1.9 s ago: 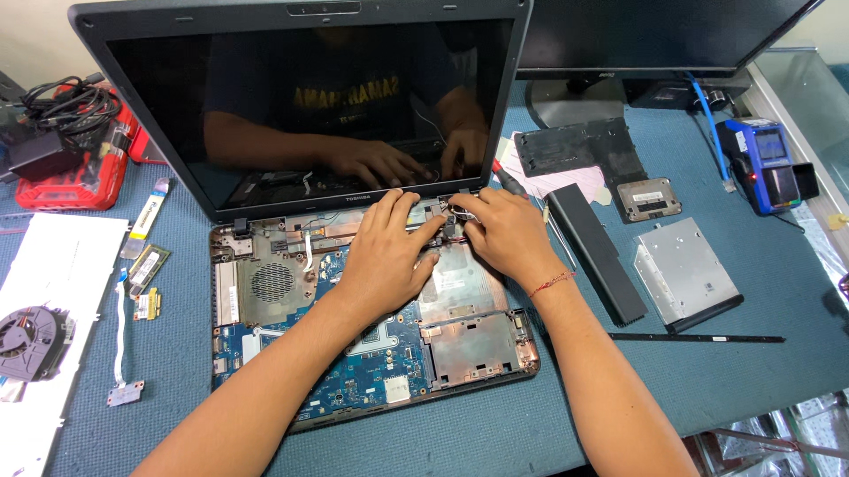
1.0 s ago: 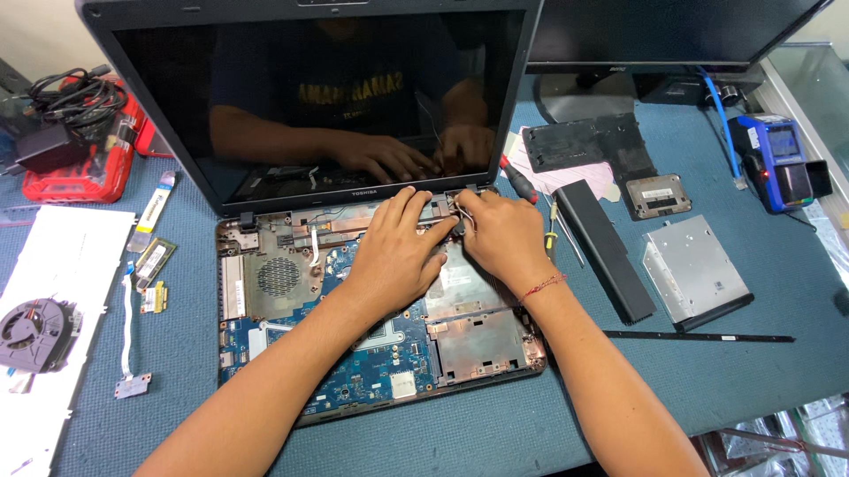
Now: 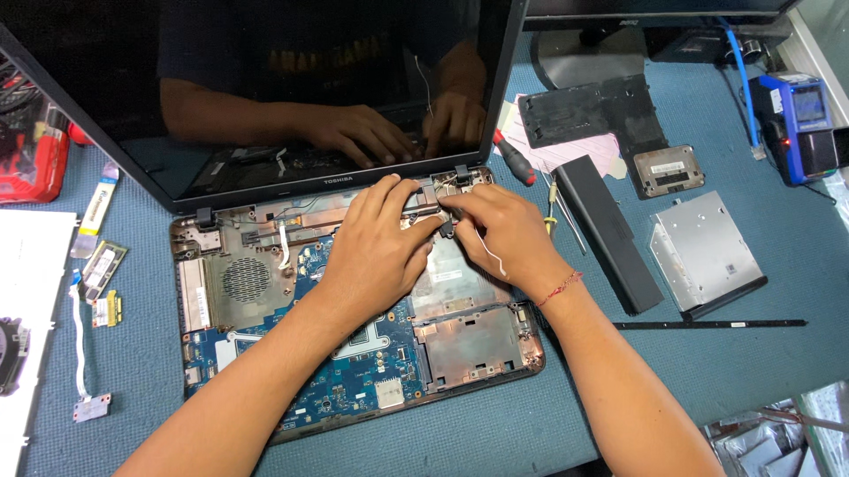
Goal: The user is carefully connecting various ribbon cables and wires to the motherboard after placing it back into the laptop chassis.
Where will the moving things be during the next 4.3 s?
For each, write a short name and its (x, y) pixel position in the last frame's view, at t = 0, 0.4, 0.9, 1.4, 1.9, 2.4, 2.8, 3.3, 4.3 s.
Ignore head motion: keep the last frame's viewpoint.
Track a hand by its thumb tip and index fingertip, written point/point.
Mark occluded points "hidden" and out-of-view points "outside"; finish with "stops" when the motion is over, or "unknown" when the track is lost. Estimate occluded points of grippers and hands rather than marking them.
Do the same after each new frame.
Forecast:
thin white ribbon cable: (487, 248) (481, 243) (512, 197) (487, 214) (493, 210) (504, 207) (504, 227) (505, 234) (507, 238)
left hand: (427, 245)/(432, 223) (429, 243)/(432, 224) (432, 248)/(439, 217) (432, 250)/(434, 221) (432, 249)/(433, 220) (434, 251)/(439, 214) (439, 254)/(446, 202) (435, 256)/(444, 201) (434, 244)/(438, 193)
right hand: (464, 216)/(441, 205) (466, 210)/(457, 196) (445, 204)/(460, 185) (454, 196)/(462, 194) (454, 209)/(482, 212) (472, 194)/(491, 208) (464, 203)/(489, 211) (454, 233)/(493, 222) (456, 231)/(490, 225)

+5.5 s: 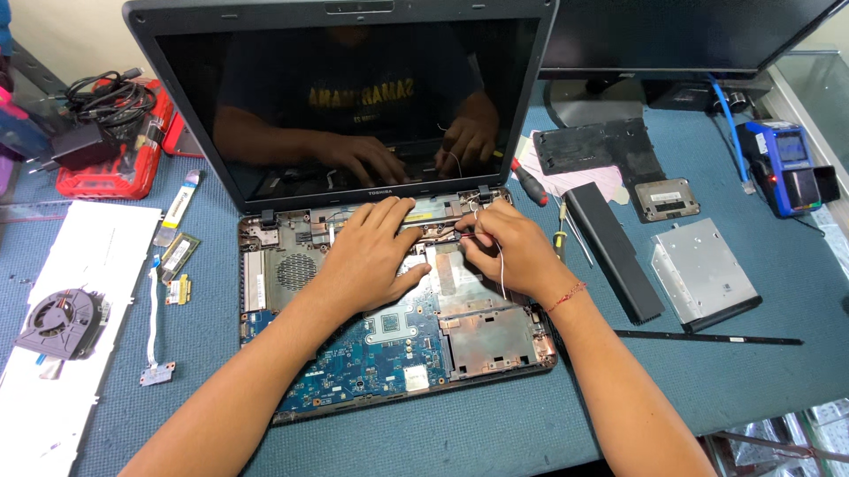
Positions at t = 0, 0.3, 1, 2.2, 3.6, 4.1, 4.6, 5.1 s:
thin white ribbon cable: (500, 254) (500, 256) (499, 257) (482, 262) (496, 259) stops
left hand: (427, 267)/(418, 233) (421, 254)/(416, 240) (411, 231)/(410, 227) (404, 251)/(408, 236) (417, 250)/(412, 249) (413, 253)/(416, 246) (409, 253)/(412, 253) (416, 264)/(408, 256)

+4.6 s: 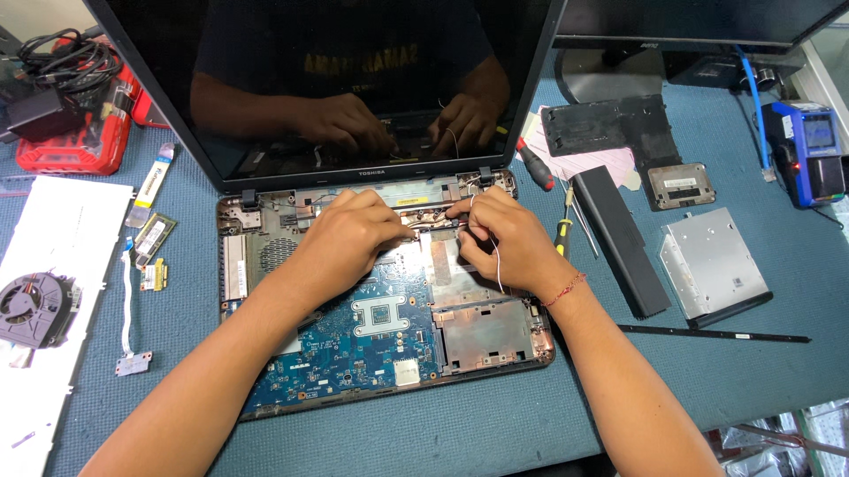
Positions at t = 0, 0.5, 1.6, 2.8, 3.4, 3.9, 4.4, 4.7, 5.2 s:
thin white ribbon cable: (496, 253) (495, 252) (526, 231) (461, 210) (458, 214) (457, 214) (452, 227) (459, 232) (469, 238)
red and black power wire: (438, 228) (436, 229) (446, 226) (453, 225) (455, 224) (455, 225) (446, 227) stops
left hand: (402, 240)/(405, 240) (409, 250)/(402, 242) (404, 249)/(403, 242) (417, 250)/(411, 239) (419, 251)/(420, 248) (417, 248)/(427, 239) (433, 259)/(443, 251) (437, 270)/(448, 255) (437, 269)/(445, 266)
right hand: (458, 233)/(485, 243) (459, 233)/(486, 244) (496, 206)/(513, 222) (488, 207)/(480, 190) (498, 203)/(490, 177) (478, 217)/(465, 205) (460, 226)/(455, 216) (467, 218)/(471, 218) (476, 216)/(477, 216)

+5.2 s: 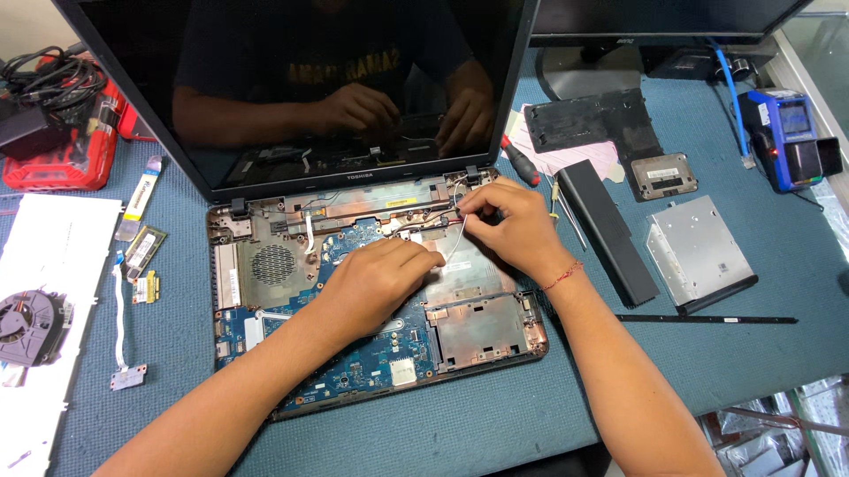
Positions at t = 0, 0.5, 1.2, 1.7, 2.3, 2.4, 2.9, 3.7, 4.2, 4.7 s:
thin white ribbon cable: (459, 236) (455, 227) (446, 195) (439, 202) (440, 206) (439, 206) (445, 198) (443, 206) stops
left hand: (428, 267)/(436, 264) (427, 264)/(433, 258) (419, 240)/(428, 232) stops
right hand: (464, 215)/(466, 215) (464, 206)/(463, 207) (459, 191)/(459, 188) (458, 200)/(456, 200) (460, 212)/(461, 208) (459, 209)/(460, 208) (467, 190)/(463, 188) (459, 194)/(460, 189) (458, 198)/(459, 191) (462, 204)/(459, 204)

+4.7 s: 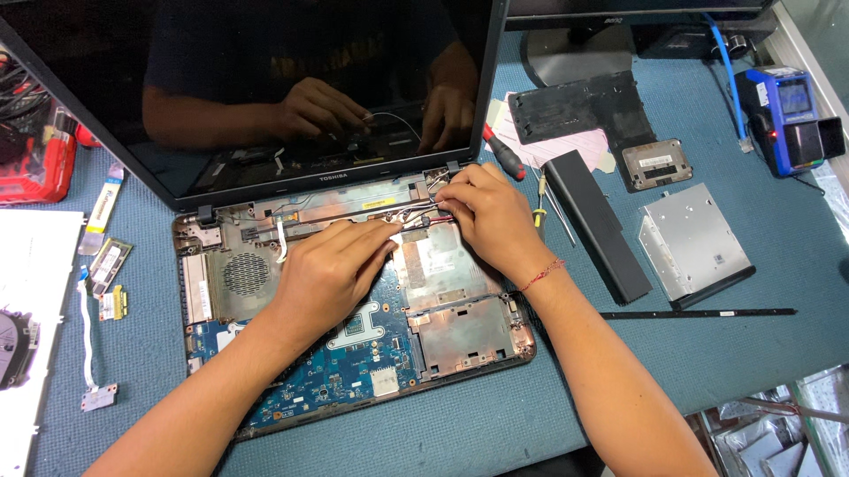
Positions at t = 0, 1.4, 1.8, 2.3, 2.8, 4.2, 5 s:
thin white ribbon cable: (419, 212) (429, 193) (437, 185) (433, 170) (391, 221) (429, 216) (432, 225)
left hand: (391, 242)/(399, 230) (394, 241)/(399, 226) (404, 240)/(404, 199) (435, 175)/(434, 169) (424, 186)/(426, 186) (429, 228)/(425, 225) (433, 227)/(432, 226)
right hand: (443, 201)/(440, 202) (442, 167)/(441, 166) (441, 171)/(439, 164) (443, 158)/(437, 151) (445, 182)/(450, 174) (447, 184)/(445, 177) (448, 185)/(441, 179)

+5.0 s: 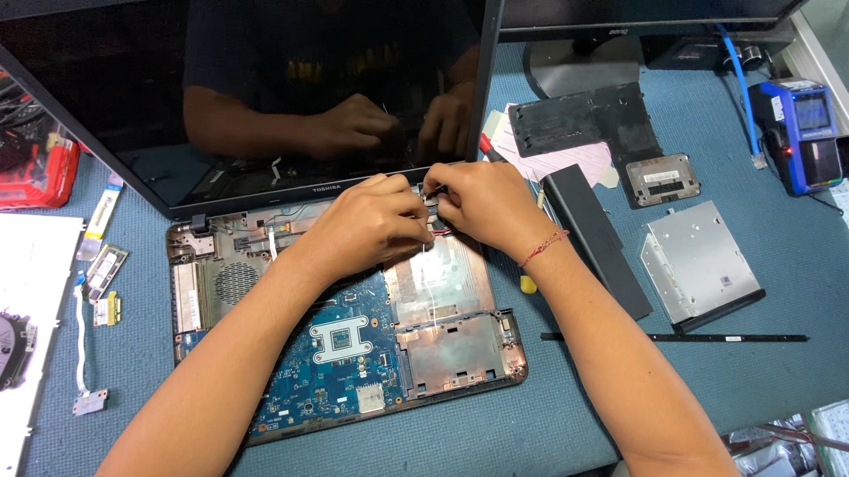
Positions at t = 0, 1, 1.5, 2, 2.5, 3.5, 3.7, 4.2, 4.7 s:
thin white ribbon cable: (426, 238) (412, 254) (406, 250) (411, 253) (406, 252) (401, 243) (397, 238) (401, 223) (401, 227)
left hand: (426, 242)/(425, 241) (431, 239)/(426, 236) (426, 230)/(422, 230) (425, 236)/(419, 236) (418, 244)/(419, 240) (417, 238)/(418, 233) (412, 230)/(413, 226) (416, 214)/(409, 212) (417, 216)/(411, 218)
right hand: (444, 199)/(437, 192) (429, 216)/(433, 205) (431, 214)/(436, 212) (444, 198)/(449, 198) (450, 199)/(445, 198) (436, 210)/(436, 204) (434, 209)/(435, 204) (438, 211)/(437, 206) (440, 212)/(431, 208)

